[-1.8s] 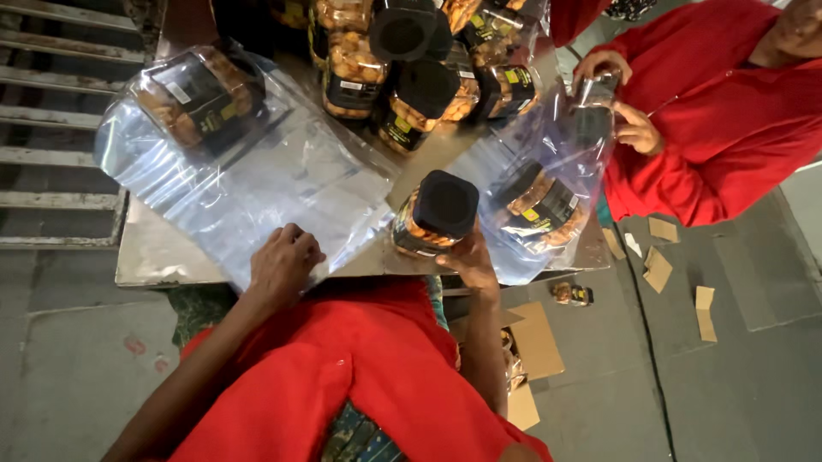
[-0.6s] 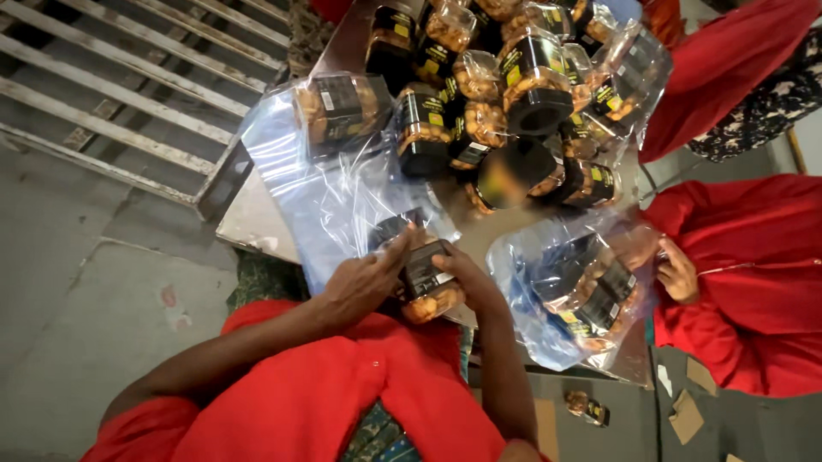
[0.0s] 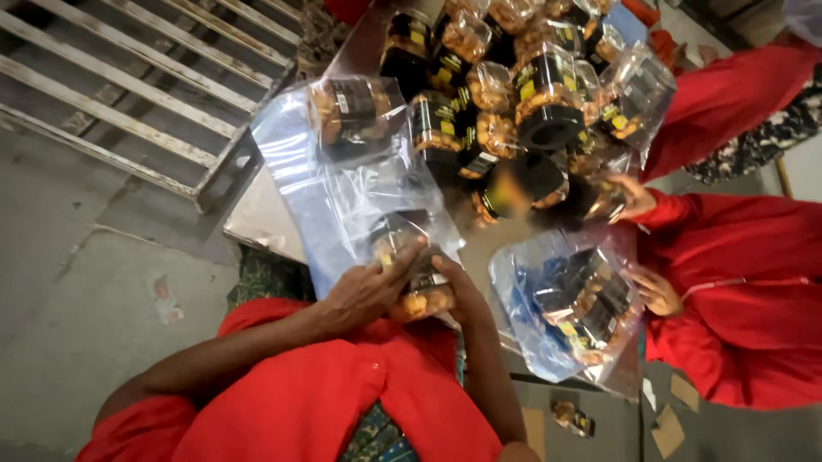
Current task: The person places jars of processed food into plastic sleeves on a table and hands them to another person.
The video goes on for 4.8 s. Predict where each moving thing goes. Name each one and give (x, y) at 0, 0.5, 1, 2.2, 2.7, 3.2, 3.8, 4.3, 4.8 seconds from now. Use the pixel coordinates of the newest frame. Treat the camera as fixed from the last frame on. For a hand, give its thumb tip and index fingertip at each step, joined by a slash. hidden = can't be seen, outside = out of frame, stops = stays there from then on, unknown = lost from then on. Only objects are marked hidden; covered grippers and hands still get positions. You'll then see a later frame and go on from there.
black-lidded cashew jar: (411, 267) (383, 198) (389, 165) stops
black-lidded cashew jar: (437, 132) (437, 132) (437, 132) (500, 154) (584, 289) (586, 295) (583, 293) (570, 315) (579, 295)
clear plastic sleeve: (372, 186) (382, 187) (392, 184) (406, 191) stops
left hand: (393, 282)/(415, 258) (394, 292)/(420, 261) (400, 313)/(425, 280) (394, 322)/(425, 281) (490, 320)/(500, 235) (490, 327)/(514, 247) (513, 325)/(516, 262) (477, 343)/(520, 279) (510, 325)/(510, 266)
right hand: (439, 263)/(423, 253) (392, 191)/(410, 169) (396, 216)/(406, 186) (453, 186)/(487, 164) (512, 291)/(540, 250) (512, 321)/(534, 270) (494, 289)/(540, 270) (484, 346)/(511, 291) (487, 307)/(534, 276)

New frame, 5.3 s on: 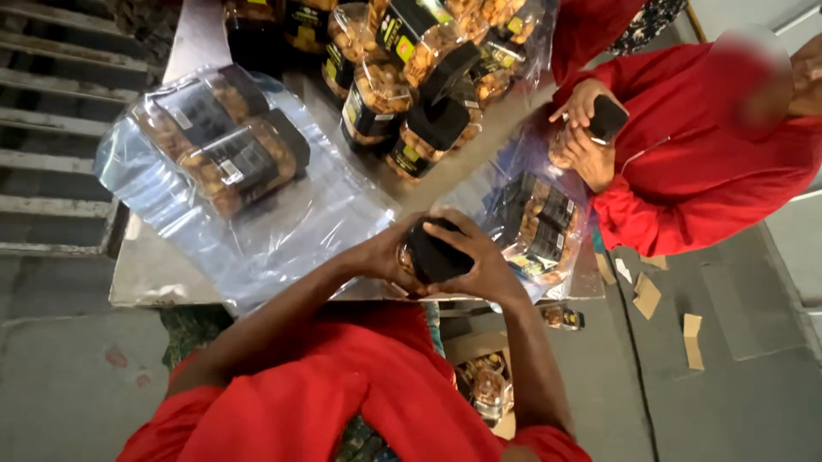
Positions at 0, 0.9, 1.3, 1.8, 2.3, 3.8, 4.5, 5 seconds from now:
black-lidded cashew jar: (434, 252) (440, 241) (445, 238) (438, 236) (443, 236) (445, 238) (441, 236) (437, 233)
left hand: (419, 291)/(436, 214) (427, 282)/(441, 208) (452, 269)/(428, 207) (426, 275)/(435, 199) (437, 270)/(433, 201) (437, 274)/(460, 189) (446, 271)/(447, 194) (442, 267)/(443, 195)
right hand: (434, 292)/(431, 224) (441, 282)/(430, 220) (422, 264)/(444, 213) (452, 280)/(450, 207) (427, 268)/(438, 209) (472, 245)/(471, 213) (424, 249)/(446, 220) (411, 250)/(450, 217)

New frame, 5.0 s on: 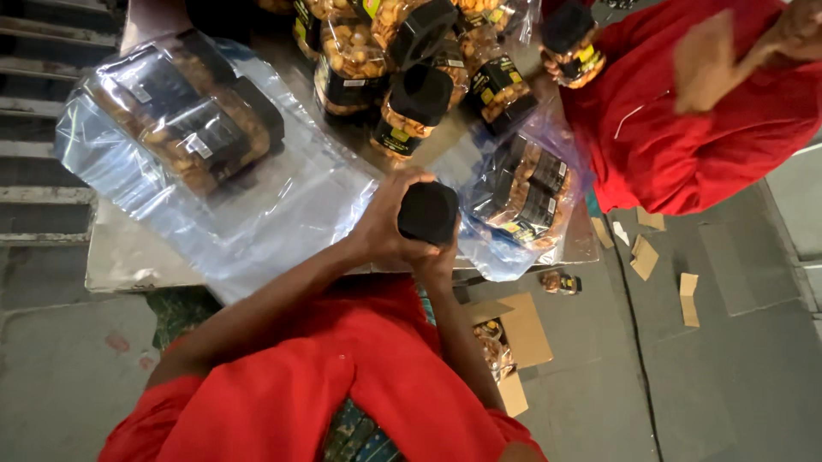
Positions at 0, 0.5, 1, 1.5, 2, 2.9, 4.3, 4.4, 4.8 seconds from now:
black-lidded cashew jar: (425, 217) (420, 220) (430, 220) (428, 219) (425, 247) (318, 190) (268, 169) (268, 169) (267, 158)
clear plastic sleeve: (235, 164) (235, 164) (235, 164) (235, 164) (239, 158) (240, 154) (221, 140) (228, 139) (218, 134)
left hand: (431, 252)/(429, 177) (407, 216)/(418, 164) (343, 272)/(361, 248) (324, 273)/(323, 262) (322, 263)/(328, 232) (311, 267)/(327, 225) (315, 283)/(327, 242) (311, 267)/(317, 223) (274, 227)/(287, 214)
right hand: (401, 236)/(440, 200) (414, 256)/(434, 205) (424, 241)/(441, 210) (428, 232)/(443, 209) (455, 252)/(415, 249) (329, 182)/(322, 172) (314, 225)/(307, 200) (326, 249)/(310, 222) (299, 251)/(304, 170)

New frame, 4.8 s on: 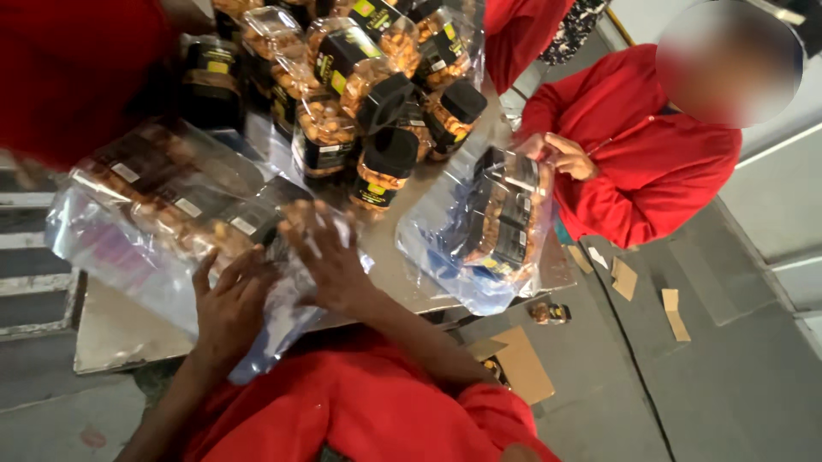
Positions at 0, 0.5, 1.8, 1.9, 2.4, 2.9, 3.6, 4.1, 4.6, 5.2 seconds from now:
black-lidded cashew jar: (199, 199) (157, 174) hidden hidden hidden hidden hidden hidden hidden hidden
black-lidded cashew jar: (253, 221) (210, 194) hidden hidden hidden hidden hidden hidden hidden hidden
black-lidded cashew jar: (139, 164) (90, 148) hidden hidden hidden hidden hidden hidden hidden hidden
clear plastic sleeve: (208, 208) (155, 181) outside outside outside outside hidden hidden hidden hidden
black-lidded cashew jar: (360, 74) (360, 74) (360, 74) (360, 74) (360, 74) (360, 74) (359, 68) (331, 159) (344, 217) (394, 227)
left hand: (264, 284)/(275, 270) (233, 237)/(244, 229) (232, 273)/(178, 243) (234, 267)/(179, 240) (233, 262)/(180, 235) (221, 255)/(168, 233) (184, 259)/(162, 243) (168, 256)/(156, 243) (298, 225)/(283, 190) (398, 272)/(368, 187)
right hand: (290, 303)/(288, 227) (234, 226)/(215, 167) outside outside (474, 29)/outside (400, 163)/(410, 108) (366, 112)/(409, 60) (374, 206)/(363, 206) (387, 246)/(393, 187) (400, 216)/(402, 185)

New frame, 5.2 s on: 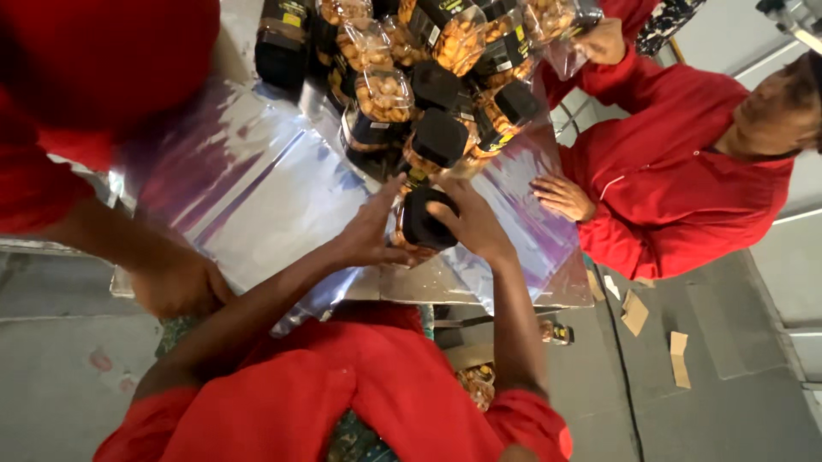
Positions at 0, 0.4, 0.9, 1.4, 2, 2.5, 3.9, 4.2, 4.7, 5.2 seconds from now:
black-lidded cashew jar: (423, 219) (424, 223) (425, 223) (425, 233) (431, 229) (438, 236) (435, 249) (442, 256) (426, 290) (428, 268)
left hand: (413, 263)/(399, 174) (422, 264)/(416, 189) (430, 266)/(413, 195) (434, 273)/(427, 202) (437, 273)/(427, 207) (432, 276)/(427, 201) (405, 255)/(390, 205) (406, 258)/(397, 210) (377, 237)/(416, 259) (406, 296)/(434, 265)
right hand: (429, 209)/(434, 179) (426, 255)/(434, 193) (407, 252)/(435, 193) (410, 266)/(422, 206) (413, 258)/(439, 206) (457, 257)/(471, 216) (480, 246)/(488, 225) (486, 265)/(494, 239) (419, 348)/(441, 292) (423, 314)/(416, 265)

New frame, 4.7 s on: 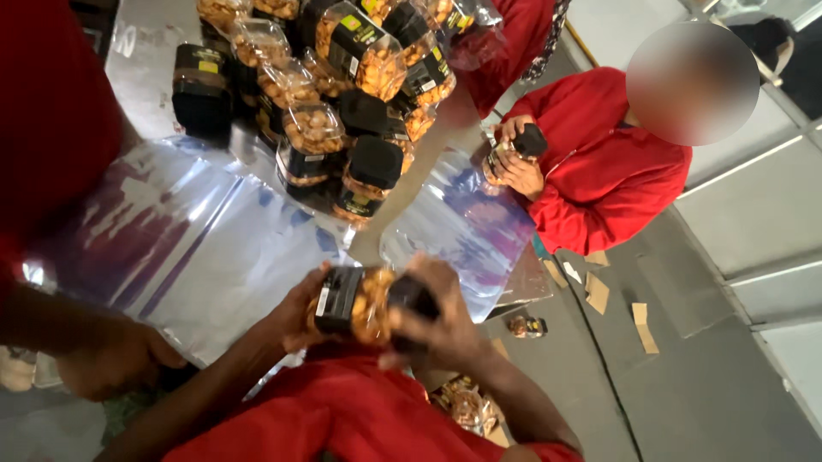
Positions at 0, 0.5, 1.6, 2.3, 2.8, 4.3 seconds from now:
black-lidded cashew jar: (372, 307) (379, 283) (385, 244) (384, 245) (383, 247) (377, 244)
left hand: (324, 264)/(368, 277) (367, 317)/(390, 280) (390, 289)/(371, 222) (395, 287)/(374, 219) (396, 284)/(372, 215) (390, 280)/(378, 223)
right hand: (383, 365)/(391, 305) (385, 330)/(366, 284) (392, 274)/(372, 215) (391, 276)/(373, 216) (389, 278)/(374, 218) (361, 261)/(390, 214)

